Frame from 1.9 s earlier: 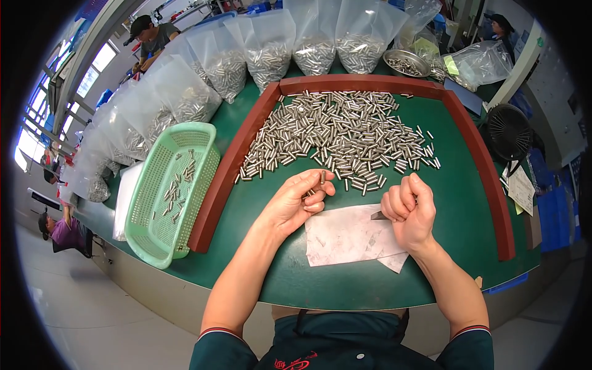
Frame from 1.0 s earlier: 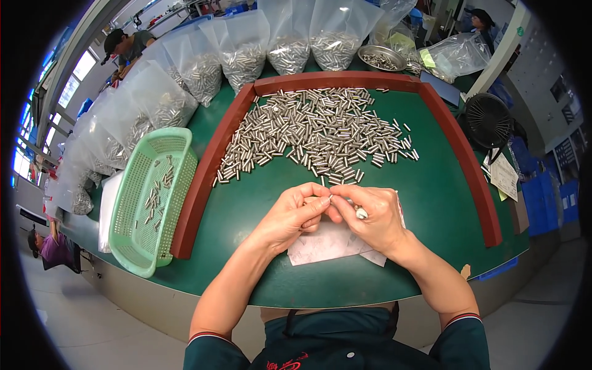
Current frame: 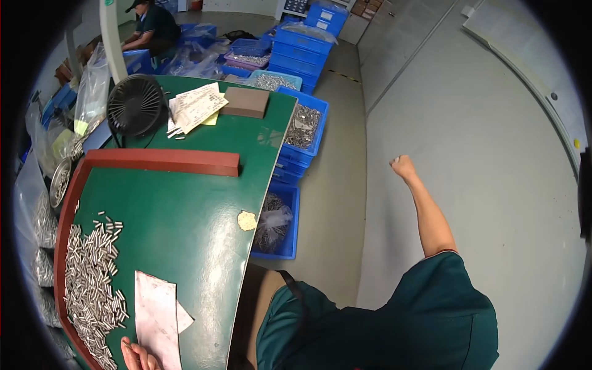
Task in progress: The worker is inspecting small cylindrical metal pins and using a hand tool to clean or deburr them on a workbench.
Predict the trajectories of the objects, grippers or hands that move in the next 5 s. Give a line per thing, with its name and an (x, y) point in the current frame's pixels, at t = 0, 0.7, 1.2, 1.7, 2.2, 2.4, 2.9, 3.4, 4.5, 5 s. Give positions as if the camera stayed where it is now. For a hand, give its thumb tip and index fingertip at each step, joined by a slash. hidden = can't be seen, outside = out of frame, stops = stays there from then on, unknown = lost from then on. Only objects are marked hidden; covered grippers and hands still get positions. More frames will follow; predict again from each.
metal deburring hand tool: (396, 163) (171, 260) (99, 303) (114, 299) stops
handful of small metal pins: hidden hidden outside (120, 347) (122, 346) (122, 344) (123, 348) (123, 348) (114, 345) (117, 345)
left hand: (123, 349)/(126, 346) (131, 348)/(134, 342) outside (119, 347)/(123, 345) (120, 345)/(123, 344) (122, 345)/(123, 343) (124, 348)/(123, 345) (121, 349)/(122, 344) (114, 346)/(112, 341) (113, 344)/(115, 338)
right hand: (390, 162)/(394, 163) (146, 280)/(164, 278) (87, 320)/(102, 319) (88, 273)/(111, 291) (94, 288)/(118, 303) stops

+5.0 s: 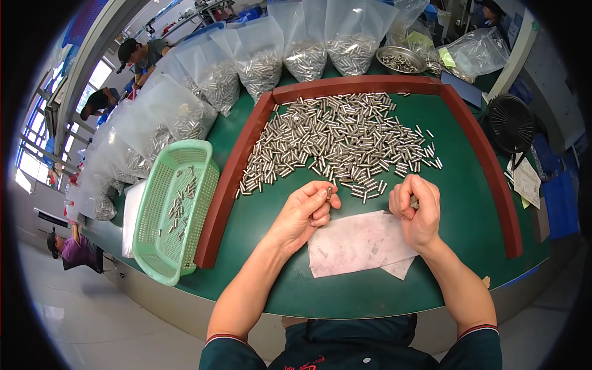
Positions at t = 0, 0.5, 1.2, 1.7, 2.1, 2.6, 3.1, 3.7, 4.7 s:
metal deburring hand tool: (406, 205) (406, 205) (404, 205) (404, 205) (404, 205) (404, 206) (385, 224) (372, 223) (372, 222)
handful of small metal pins: (325, 195) (316, 204) (328, 198) (311, 201) (313, 200) (328, 214) (342, 227) (346, 228) (317, 218)
left hand: (323, 190)/(332, 191) (317, 183)/(327, 189) (341, 191)/(337, 189) (316, 182)/(319, 179) (311, 180)/(323, 182) (356, 224)/(352, 224) (345, 233)/(340, 226) (345, 230)/(337, 229) (335, 212)/(332, 217)

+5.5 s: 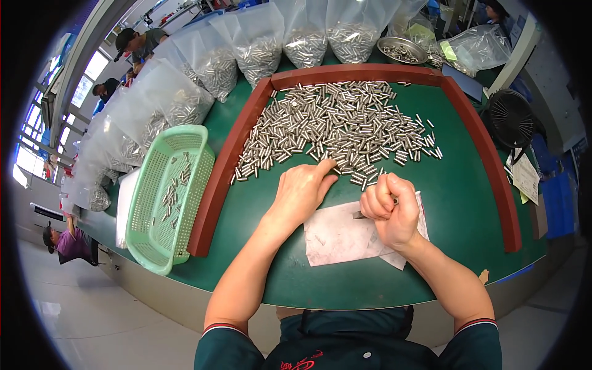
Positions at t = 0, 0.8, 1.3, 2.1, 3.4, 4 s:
metal deburring hand tool: (372, 209) (372, 211) (371, 212) (369, 213) (384, 208) (385, 207)
handful of small metal pins: hidden (305, 189) (324, 216) (338, 217) (314, 196) hidden
left hand: (329, 178)/(327, 168) (309, 172)/(318, 170) (343, 216)/(338, 216) (341, 223)/(334, 219) (320, 181)/(324, 183) (322, 173)/(326, 162)
right hand: (388, 176)/(389, 207) (391, 173)/(392, 206) (390, 179)/(392, 211) (387, 181)/(388, 212) (400, 176)/(404, 206) (398, 173)/(402, 205)

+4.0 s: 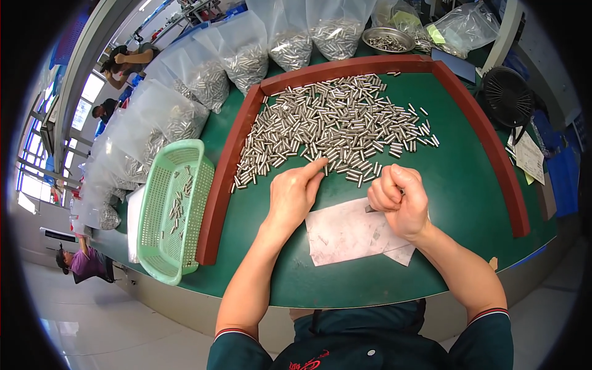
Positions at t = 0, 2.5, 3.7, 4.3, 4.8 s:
handful of small metal pins: hidden (309, 178) (291, 183) (296, 195) (300, 193)
left hand: (319, 173)/(322, 162) (319, 173)/(317, 166) (308, 174)/(304, 174) (303, 174)/(305, 174) (305, 176)/(313, 173)

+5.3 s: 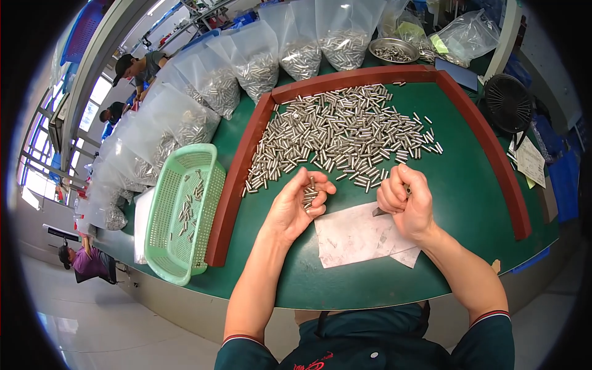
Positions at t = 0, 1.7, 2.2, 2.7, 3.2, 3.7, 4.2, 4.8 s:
metal deburring hand tool: hidden (387, 205) (386, 210) (376, 212) (374, 213) (371, 209) (371, 213) (368, 214)
handful of small metal pins: (309, 195) (312, 206) (342, 221) (345, 222) (345, 223) (344, 220) (314, 201) (179, 213)
left hand: (302, 168)/(319, 180) (323, 183)/(331, 186) (346, 226)/(340, 219) (346, 225)/(340, 223) (346, 226)/(340, 224) (347, 220)/(339, 221) (315, 178)/(330, 180) (185, 185)/(174, 178)

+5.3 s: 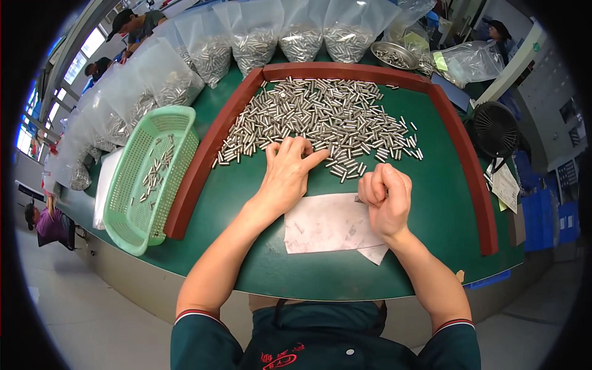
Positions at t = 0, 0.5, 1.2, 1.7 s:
single small metal pin: hidden hidden (329, 150) (349, 98)
left hand: (302, 166)/(321, 155) (307, 159)/(322, 154) (320, 162)/(314, 162) (358, 103)/(356, 99)

